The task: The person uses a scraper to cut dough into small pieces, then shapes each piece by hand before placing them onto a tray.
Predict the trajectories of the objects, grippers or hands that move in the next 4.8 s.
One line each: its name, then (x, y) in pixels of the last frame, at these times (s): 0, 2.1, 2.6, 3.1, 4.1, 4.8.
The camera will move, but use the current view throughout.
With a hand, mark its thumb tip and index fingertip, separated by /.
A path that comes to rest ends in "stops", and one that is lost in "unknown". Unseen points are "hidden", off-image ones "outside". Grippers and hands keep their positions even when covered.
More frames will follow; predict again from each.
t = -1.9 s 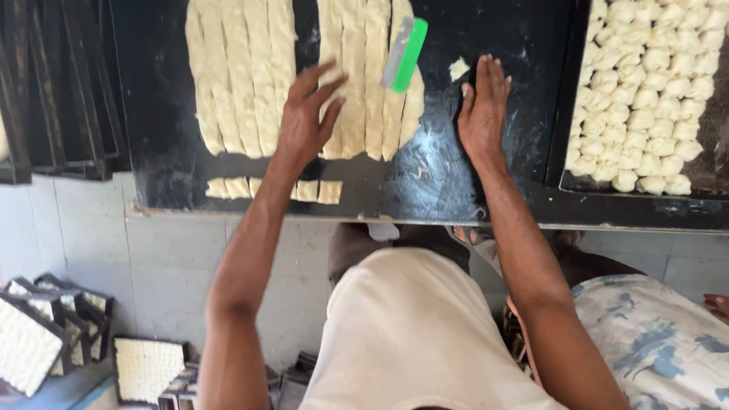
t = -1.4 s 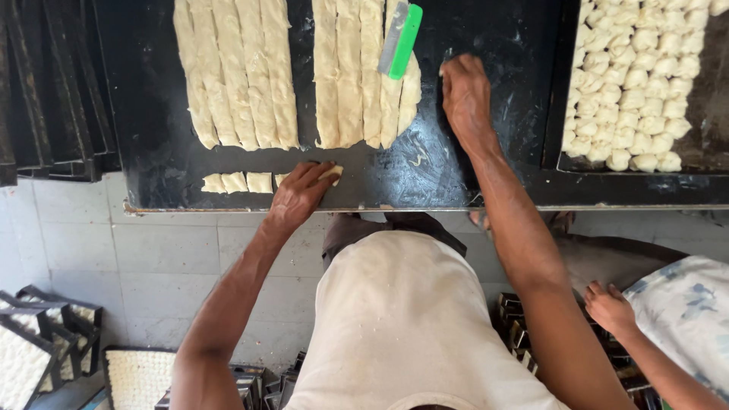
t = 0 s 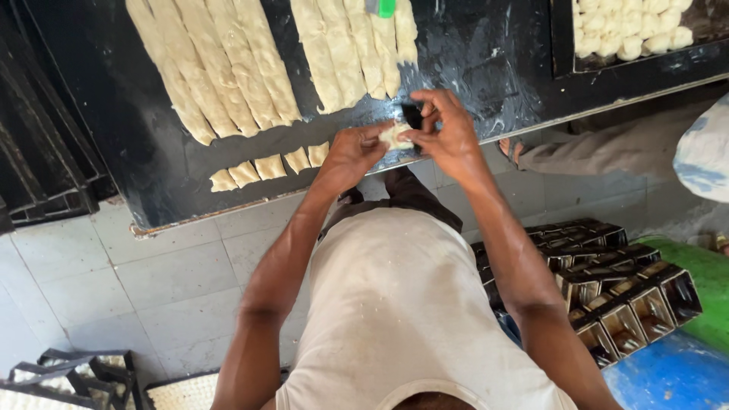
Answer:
small square dough piece: (319, 154) (319, 154) (319, 154) (321, 151) (393, 132) (431, 118)
left hand: (388, 146)/(391, 123) (446, 45)/(442, 38) (352, 70)/(353, 59) (326, 157)/(335, 145) (389, 145)/(390, 114) (441, 117)/(444, 88)

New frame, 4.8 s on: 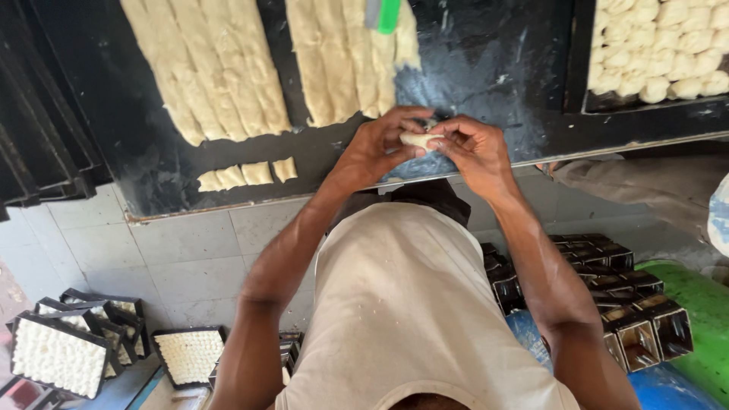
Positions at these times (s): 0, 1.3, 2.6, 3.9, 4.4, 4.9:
small square dough piece: (285, 169) (293, 156) (391, 162) hidden hidden hidden
small square dough piece: (256, 173) (256, 173) (256, 173) (256, 173) (260, 171) (319, 133)
left hand: (421, 150)/(427, 120) (303, 153)/(303, 132) (387, 171)/(394, 145) (430, 16)/(444, 0) (270, 177)/(272, 163) (309, 143)/(312, 123)

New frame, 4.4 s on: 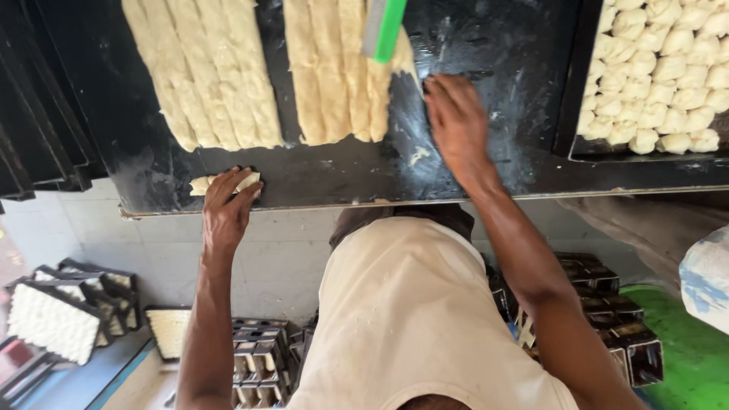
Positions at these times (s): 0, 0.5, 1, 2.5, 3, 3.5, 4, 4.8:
small square dough piece: (247, 181) (302, 157) (348, 189) (493, 119) hidden hidden hidden hidden
small square dough piece: (217, 177) (217, 177) (217, 177) (217, 177) (217, 177) (229, 156) (284, 128) (374, 155)
left hand: (255, 190)/(257, 178) (292, 168)/(297, 149) (336, 209)/(343, 165) (486, 122)/(504, 110) (422, 40)/(438, 30) (233, 162)/(240, 150) (272, 137)/(275, 113) (368, 160)/(384, 148)
right hand: (440, 93)/(444, 80) (428, 134)/(422, 125) (340, 200)/(339, 181) (497, 126)/(507, 115) outside (447, 47)/(454, 26) (442, 71)/(434, 60) (378, 179)/(369, 159)

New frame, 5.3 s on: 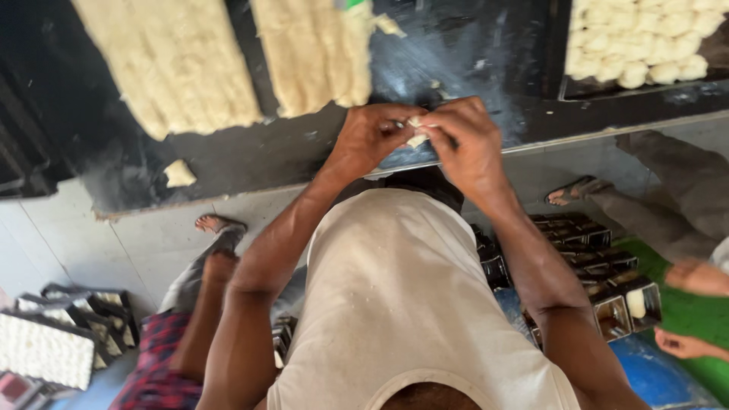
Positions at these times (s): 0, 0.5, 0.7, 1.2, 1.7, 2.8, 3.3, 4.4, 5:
small square dough piece: (417, 130) (728, 22) outside hidden hidden hidden hidden hidden hidden
small square dough piece: (179, 174) (179, 174) (179, 174) (189, 172) (170, 152) (363, 127) (428, 83) outside hidden
small dough scrap: (388, 25) (388, 25) (388, 25) (388, 25) outside hidden hidden hidden hidden
small round dough bit: hidden hidden hidden hidden hidden hidden (393, 88) outside hidden
left hand: (413, 131)/(421, 109) (534, 62)/(562, 29) (434, 28)/(446, 10) (204, 187)/(198, 165) (178, 159)/(168, 138) (357, 134)/(372, 114) (395, 97)/(393, 74) (313, 63)/(318, 40) (181, 166)/(181, 149)
right hand: (426, 131)/(424, 117) (701, 31)/(688, 31) outside (461, 17)/outside (401, 10)/outside (377, 137)/(374, 115) (433, 114)/(423, 68) outside unknown

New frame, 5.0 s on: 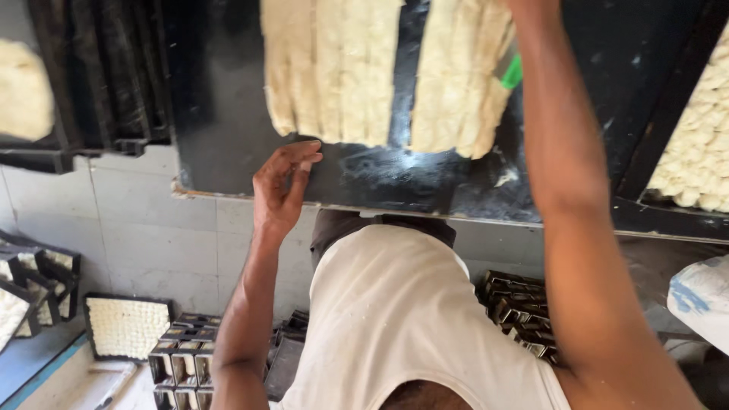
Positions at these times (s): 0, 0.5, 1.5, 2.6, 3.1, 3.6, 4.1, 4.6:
green-handled dough scraper: (511, 71) (511, 71) hidden hidden hidden hidden (316, 189) (242, 157)
long dough strip: (433, 71) (405, 97) (440, 206) (440, 210) (433, 205) stops
left hand: (300, 167)/(309, 153) (342, 186)/(343, 159) (357, 208)/(388, 184) (315, 202)/(317, 183) (295, 222)/(288, 173) (286, 197)/(279, 177) (300, 220)/(295, 184) (260, 200)/(250, 164)

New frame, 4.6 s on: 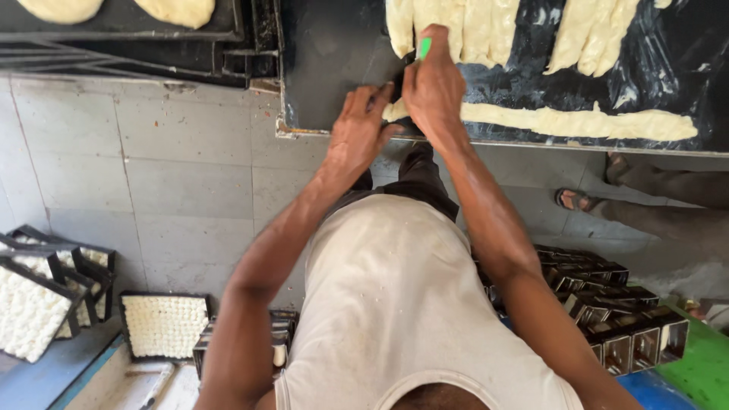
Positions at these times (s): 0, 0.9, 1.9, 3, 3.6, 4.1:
green-handled dough scraper: (424, 55) (610, 84) outside outside stops
small square dough piece: (394, 110) (424, 127) (537, 90) (581, 77) (589, 76) (568, 85)
small dough end piece: hidden hidden hidden outside outside (586, 98)
left hand: (393, 128)/(389, 87) (428, 123)/(421, 110) (539, 90)/(540, 83) (583, 80)/(582, 57) (594, 85)/(593, 63) (576, 90)/(579, 66)
right hand: (423, 73)/(436, 39) (592, 83)/(620, 66) (705, 63)/outside outside (726, 130)/(728, 116) (592, 90)/(600, 74)

